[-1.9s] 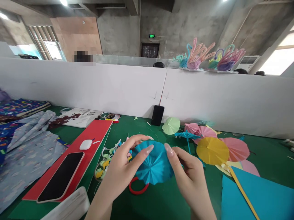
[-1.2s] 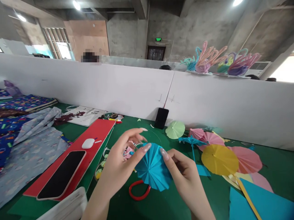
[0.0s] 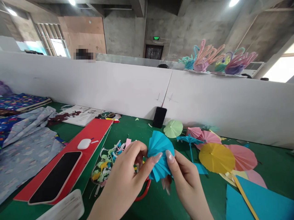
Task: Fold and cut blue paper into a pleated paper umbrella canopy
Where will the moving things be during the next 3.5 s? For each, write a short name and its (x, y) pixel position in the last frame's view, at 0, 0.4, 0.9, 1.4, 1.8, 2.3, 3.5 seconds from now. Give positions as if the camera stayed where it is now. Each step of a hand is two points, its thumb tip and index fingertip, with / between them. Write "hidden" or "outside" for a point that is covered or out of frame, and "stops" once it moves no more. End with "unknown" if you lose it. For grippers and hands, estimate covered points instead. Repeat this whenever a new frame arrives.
pleated blue paper canopy: (160, 156) (164, 161) (168, 164) (167, 166) (167, 168) (167, 169) (166, 171)
left hand: (156, 152)/(146, 165) (162, 159)/(150, 169) (164, 163)/(153, 175) (166, 164)/(158, 173) (167, 167)/(162, 172) (170, 171)/(161, 172) (170, 175)/(167, 173)
right hand: (164, 154)/(167, 174) (169, 158)/(173, 181) (177, 156)/(179, 179) (175, 159)/(180, 184) (174, 156)/(171, 178) (174, 159)/(174, 181) (173, 161)/(176, 182)

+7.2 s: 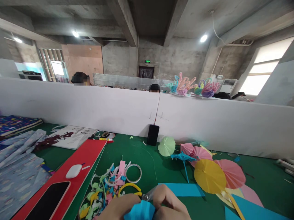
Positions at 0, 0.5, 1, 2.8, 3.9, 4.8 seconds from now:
pleated blue paper canopy: hidden hidden (148, 209) (146, 204) (150, 195) (148, 195)

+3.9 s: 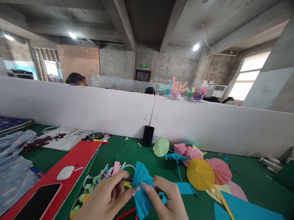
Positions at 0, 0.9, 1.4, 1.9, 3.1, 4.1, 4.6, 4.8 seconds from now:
pleated blue paper canopy: (143, 188) (141, 187) (143, 191) (147, 195) (147, 204) (144, 199) (149, 202) (150, 204)
left hand: (138, 185)/(131, 190) (134, 178)/(129, 194) (140, 181)/(128, 193) (146, 192)/(130, 200) outside/(130, 211) (144, 189)/(125, 202) (147, 190)/(128, 202) (147, 190)/(128, 202)
right hand: (142, 182)/(147, 202) (145, 180)/(147, 201) (149, 183)/(154, 199) (150, 191)/(147, 203) (145, 205)/(146, 216) (148, 184)/(149, 200) (151, 178)/(152, 197) (152, 179)/(153, 194)

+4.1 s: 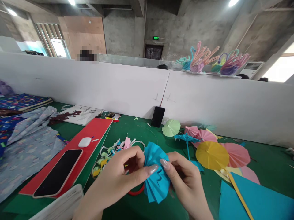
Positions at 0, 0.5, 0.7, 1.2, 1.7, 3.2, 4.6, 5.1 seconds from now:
pleated blue paper canopy: (157, 172) (161, 176) (162, 178) (160, 180) (146, 189) (154, 178) (151, 184) (149, 166)
left hand: (156, 164)/(136, 173) (160, 165)/(139, 173) (160, 165)/(140, 173) (153, 154)/(151, 151) (152, 158)/(140, 165) (154, 169)/(144, 181) (153, 172)/(148, 181) (148, 150)/(150, 149)
right hand: (160, 160)/(161, 173) (164, 155)/(164, 171) (165, 155)/(166, 169) (164, 155)/(164, 167) (152, 173)/(158, 187) (156, 165)/(160, 181) (152, 165)/(160, 182) (155, 160)/(155, 174)

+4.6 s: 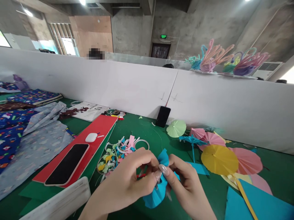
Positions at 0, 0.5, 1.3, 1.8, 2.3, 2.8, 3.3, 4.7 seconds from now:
pleated blue paper canopy: (158, 182) (155, 165) (158, 166) (157, 172) (168, 167) (167, 172) (166, 175) (165, 171)
left hand: (159, 171)/(154, 180) (155, 149)/(156, 148) (157, 153)/(166, 149) (154, 149)/(152, 148) (163, 162)/(154, 176) (166, 167)/(156, 179) (164, 170)/(154, 180) (152, 159)/(143, 173)
right hand: (159, 164)/(166, 181) (162, 159)/(161, 173) (163, 159)/(163, 170) (160, 166)/(162, 180) (170, 159)/(169, 180) (169, 162)/(171, 185) (166, 163)/(175, 189) (169, 156)/(173, 175)

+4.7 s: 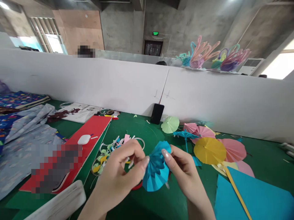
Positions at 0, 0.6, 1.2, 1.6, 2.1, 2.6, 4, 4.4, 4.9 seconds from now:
pleated blue paper canopy: (157, 167) (157, 166) (160, 169) (160, 170) (160, 170) (159, 169) hidden hidden (172, 176)
left hand: (144, 157)/(135, 171) (149, 152)/(140, 167) (155, 161)/(146, 170) (155, 159)/(143, 170) (157, 160)/(146, 172) (155, 162)/(147, 171) (149, 148)/(140, 164) (149, 145)/(152, 141) (170, 172)/(169, 147)
right hand: (161, 153)/(165, 170) (162, 150)/(166, 168) (162, 159)/(155, 157) (162, 157)/(154, 164) (161, 157)/(158, 168) (160, 160)/(160, 171) unknown

